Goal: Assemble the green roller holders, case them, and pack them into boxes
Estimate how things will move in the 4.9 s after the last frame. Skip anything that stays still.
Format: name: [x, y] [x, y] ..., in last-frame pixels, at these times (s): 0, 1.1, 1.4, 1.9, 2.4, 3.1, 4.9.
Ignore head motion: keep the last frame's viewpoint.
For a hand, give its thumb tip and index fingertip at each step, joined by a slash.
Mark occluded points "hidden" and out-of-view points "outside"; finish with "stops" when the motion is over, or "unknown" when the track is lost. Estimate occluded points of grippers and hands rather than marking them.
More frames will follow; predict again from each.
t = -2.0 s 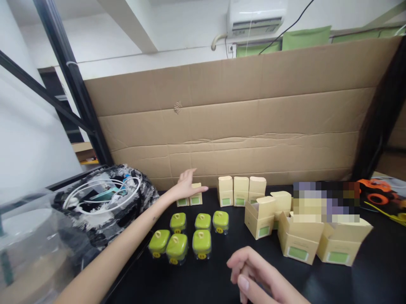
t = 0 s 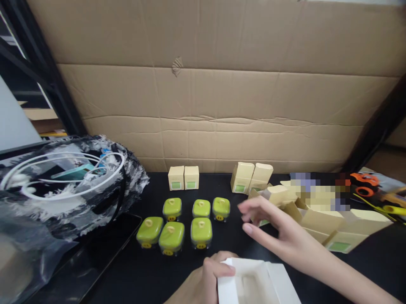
small cream carton with green label: [255, 285] [251, 282] [250, 277] [247, 273] [252, 276] [249, 275] [206, 177]
green-lidded roller holder: [221, 209] [250, 273] [247, 277] [243, 277] hidden hidden hidden
left hand: outside/[223, 275] outside/[227, 266] outside/[224, 264] [231, 297]/[236, 256] [231, 293]/[233, 268] outside/[241, 254] [206, 170]/[206, 165]
right hand: [248, 224]/[242, 215] [258, 296]/[252, 272] [259, 296]/[251, 272] [274, 299]/[248, 289] unknown

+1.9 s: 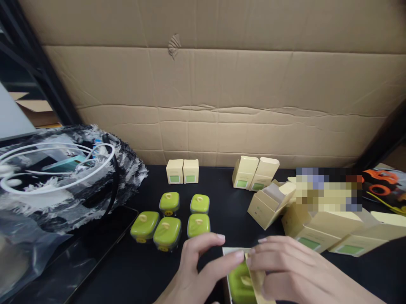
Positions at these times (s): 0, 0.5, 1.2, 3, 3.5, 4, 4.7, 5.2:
small cream carton with green label: [246, 278] [251, 278] [249, 280] [206, 171] stops
small cream carton with green label: [245, 172] [245, 172] [245, 172] [245, 172] [245, 172] [245, 173] [281, 294] [257, 286]
left hand: [228, 303]/[235, 259] [229, 294]/[232, 268] outside/[241, 258] [207, 164]/[207, 159] [204, 165]/[205, 160] [244, 167]/[244, 160] outside/[272, 284] outside/[228, 275]

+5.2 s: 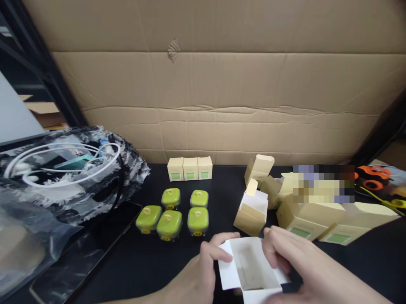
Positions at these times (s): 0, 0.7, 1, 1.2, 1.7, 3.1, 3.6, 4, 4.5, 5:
small cream carton with green label: [250, 268] [261, 281] [263, 284] [257, 285] [244, 266] [249, 275] [247, 276] [244, 274] [222, 161] [215, 168]
green-lidded roller holder: [198, 221] [197, 222] [200, 226] [203, 223] [248, 256] hidden hidden hidden hidden hidden
left hand: outside/[224, 259] outside/[231, 273] outside/[229, 269] outside/[225, 273] outside/[222, 251] [234, 292]/[239, 272] outside/[240, 254] outside/[235, 252] [233, 287]/[231, 268] unknown
right hand: [266, 295]/[281, 275] [196, 227]/[202, 217] [198, 237]/[202, 221] [206, 232]/[204, 217] [253, 275]/[243, 251] [271, 275]/[259, 258] [257, 254]/[249, 248] outside/[239, 265] [218, 155]/[218, 150] [222, 165]/[221, 161]

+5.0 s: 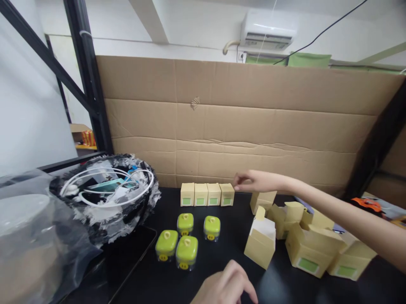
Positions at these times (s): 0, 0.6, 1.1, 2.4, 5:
small cream carton with green label: [261, 241] [263, 284] [267, 291] [256, 286] [263, 276]
green-lidded roller holder: [212, 228] [212, 228] [212, 228] [256, 275] hidden
right hand: [234, 192]/[233, 188] [294, 289]/[246, 253] outside/[299, 303] [263, 302]/[252, 270] [274, 276]/[266, 265]

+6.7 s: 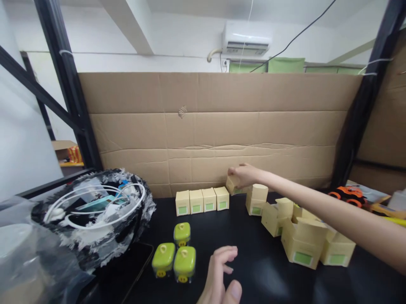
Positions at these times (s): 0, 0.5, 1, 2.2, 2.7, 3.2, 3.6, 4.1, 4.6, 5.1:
small cream carton with green label: [236, 183] [236, 191] [235, 199] stops
small cream carton with green label: [256, 200] [256, 200] [257, 199] [259, 281] [261, 287] [263, 299] [251, 285] [249, 279] [250, 266] [250, 269]
green-lidded roller holder: [185, 263] [185, 263] [185, 263] [185, 263] [185, 263] [185, 263] [238, 251] [250, 268] [248, 270] hidden

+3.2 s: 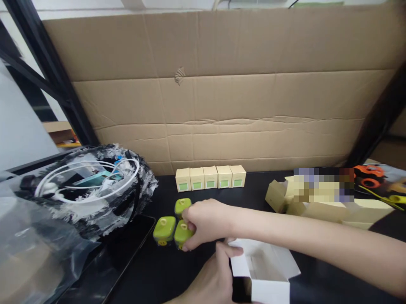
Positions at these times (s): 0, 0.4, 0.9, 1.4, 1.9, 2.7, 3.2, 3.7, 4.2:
small cream carton with green label: [261, 270] [250, 257] [248, 255] [251, 246] [251, 248] [250, 247] [249, 240] [251, 175] [251, 177]
small cream carton with green label: [280, 195] [280, 195] [280, 195] [280, 195] [280, 195] [280, 195] [280, 195] [280, 195] [270, 192]
green-lidded roller holder: [184, 235] [239, 227] [249, 241] [248, 243] hidden hidden hidden hidden hidden
left hand: outside/[235, 255] [252, 283]/[229, 242] [253, 279]/[227, 244] [232, 261]/[223, 233] [249, 289]/[245, 252] [242, 261]/[240, 223] [235, 251]/[227, 216] [235, 250]/[237, 229] [240, 258]/[239, 232]
right hand: [187, 254]/[195, 231] [251, 242]/[235, 210] [261, 254]/[236, 230] [268, 245]/[261, 228] [282, 300]/[261, 251] [248, 218]/[248, 229] [255, 248]/[251, 227] [241, 171]/[239, 166] [270, 183]/[267, 180]

